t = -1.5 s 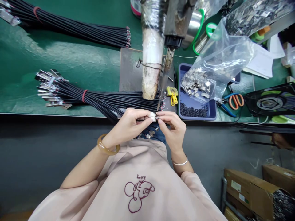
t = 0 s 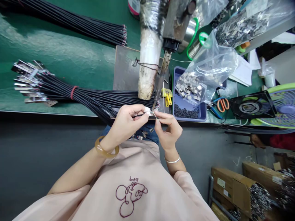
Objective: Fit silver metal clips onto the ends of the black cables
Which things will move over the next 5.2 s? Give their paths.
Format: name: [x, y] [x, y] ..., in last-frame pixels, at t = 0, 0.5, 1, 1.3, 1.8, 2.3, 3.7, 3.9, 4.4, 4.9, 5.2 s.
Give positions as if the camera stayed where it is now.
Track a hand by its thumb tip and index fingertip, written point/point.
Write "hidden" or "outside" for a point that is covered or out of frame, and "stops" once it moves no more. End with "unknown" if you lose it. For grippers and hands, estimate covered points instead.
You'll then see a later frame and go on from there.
thin solder wire: [169, 89] [165, 98] [164, 98] [163, 98] [163, 98] [167, 91] hidden hidden hidden hidden hidden
left hand: [149, 114]/[148, 120] [149, 112]/[149, 117] [148, 114]/[147, 119] [150, 115]/[151, 121] [149, 113]/[153, 116] [150, 114]/[152, 118] [149, 115]/[151, 119] [150, 113]/[152, 118] [150, 115]/[147, 121] [149, 116]/[148, 121] [150, 118]/[151, 119]

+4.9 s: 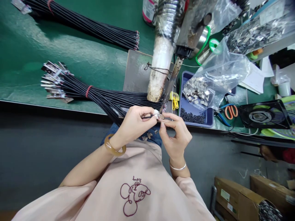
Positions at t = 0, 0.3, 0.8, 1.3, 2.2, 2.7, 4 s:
silver metal clip: [161, 117] [160, 118] [161, 114] [160, 117] [157, 122] [161, 120] [158, 122]
left hand: [156, 118]/[154, 122] [156, 119]/[157, 121] [157, 115]/[158, 116] [155, 116]/[156, 120] [152, 123]/[151, 127] [154, 121]/[155, 122] [153, 123]/[149, 125]
right hand: [163, 124]/[161, 125] [163, 122]/[162, 124] [162, 118]/[160, 121] [163, 121]/[162, 123] [161, 124]/[160, 125] [182, 106]/[182, 107] [160, 119]/[157, 123]

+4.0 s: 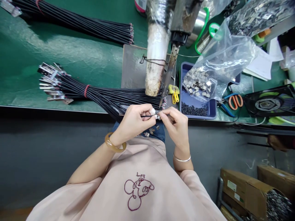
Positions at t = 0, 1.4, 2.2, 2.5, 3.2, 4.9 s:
black cable: [146, 116] [144, 112] [144, 113] [144, 114] [144, 114] [136, 126]
silver metal clip: [158, 117] [160, 110] [162, 109] [161, 110] [161, 112] [149, 133]
left hand: [154, 118]/[150, 121] [158, 110]/[157, 113] [158, 110]/[157, 114] [159, 111]/[157, 116] [159, 113]/[157, 116] [150, 126]/[150, 129]
right hand: [160, 113]/[158, 118] [163, 110]/[162, 112] [165, 112]/[165, 115] stops

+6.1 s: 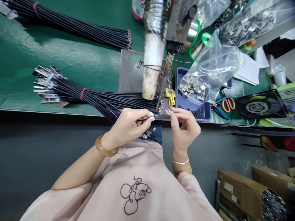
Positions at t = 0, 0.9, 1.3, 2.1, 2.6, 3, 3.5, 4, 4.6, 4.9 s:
black cable: [143, 119] [140, 119] [141, 117] [142, 114] [142, 114] [143, 115] [143, 112] [143, 113] [143, 111] [143, 114]
silver metal clip: [170, 112] [155, 116] [159, 116] [159, 109] [159, 109] [159, 112] [159, 111] [158, 111] [159, 110] [158, 113]
thin solder wire: [170, 92] [167, 97] [166, 98] [171, 92] [169, 95] [167, 97] [167, 95] [168, 91] hidden hidden
left hand: [152, 118]/[152, 122] [154, 121]/[153, 126] [154, 118]/[153, 122] [154, 112]/[154, 116] [153, 112]/[153, 118] [153, 115]/[155, 119] [153, 113]/[156, 114] [153, 113]/[154, 116] [153, 113]/[155, 117] [152, 115]/[154, 119]
right hand: [172, 115]/[171, 116] [157, 119]/[155, 119] [163, 122]/[162, 120] [160, 119]/[158, 121] [157, 119]/[156, 124] [161, 118]/[159, 119] [160, 116]/[158, 118] [160, 118]/[159, 121] [160, 116]/[158, 118] [160, 119]/[159, 120]

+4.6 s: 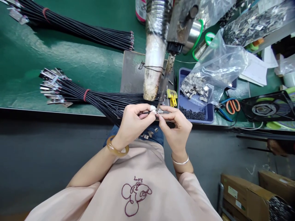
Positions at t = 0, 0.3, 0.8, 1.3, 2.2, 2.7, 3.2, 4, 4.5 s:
black cable: [144, 112] [144, 115] [144, 118] [145, 116] [143, 122] [141, 123] [142, 120] stops
silver metal clip: [159, 112] [159, 114] [158, 116] [159, 116] [155, 121] [157, 126] [156, 117] [156, 117] [158, 118]
thin solder wire: hidden hidden hidden hidden hidden [181, 77] [182, 79] [175, 88] [170, 95]
left hand: [154, 114]/[156, 118] [153, 116]/[155, 121] [153, 116]/[155, 120] [153, 116]/[155, 119] [151, 122]/[148, 128] [153, 124]/[151, 128] [151, 119]/[150, 121] [153, 120]/[149, 122] [154, 118]/[154, 122]
right hand: [160, 117]/[159, 119] [161, 120]/[160, 122] [160, 118]/[159, 121] [160, 120]/[159, 123] [156, 122]/[154, 123] [183, 99]/[183, 101] [185, 101]/[185, 105] [158, 117]/[157, 122] [173, 119]/[174, 118]

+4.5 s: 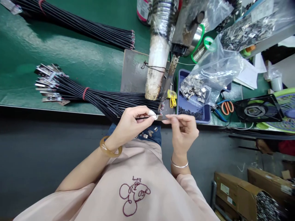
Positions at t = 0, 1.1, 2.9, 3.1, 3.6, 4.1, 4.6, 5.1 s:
black cable: [142, 118] [144, 116] [140, 130] hidden hidden hidden hidden hidden
silver metal clip: [159, 117] [158, 113] [152, 133] hidden hidden hidden hidden hidden
black cable: hidden hidden hidden hidden hidden [155, 120] [142, 119] [143, 119]
thin solder wire: [171, 95] hidden [195, 103] [185, 77] [186, 74] [184, 74] [175, 93] [176, 94]
left hand: [155, 117]/[155, 121] [156, 114]/[155, 118] [148, 132]/[148, 138] [147, 126]/[147, 129] [146, 107]/[148, 112] [150, 122]/[150, 128] [156, 117]/[154, 121] [155, 119]/[154, 123]
right hand: [173, 118]/[175, 117] [161, 114]/[161, 117] [204, 122]/[210, 116] [192, 105]/[194, 108] [191, 107]/[191, 110] [189, 106]/[190, 109] [167, 121]/[166, 121] [170, 118]/[169, 119]

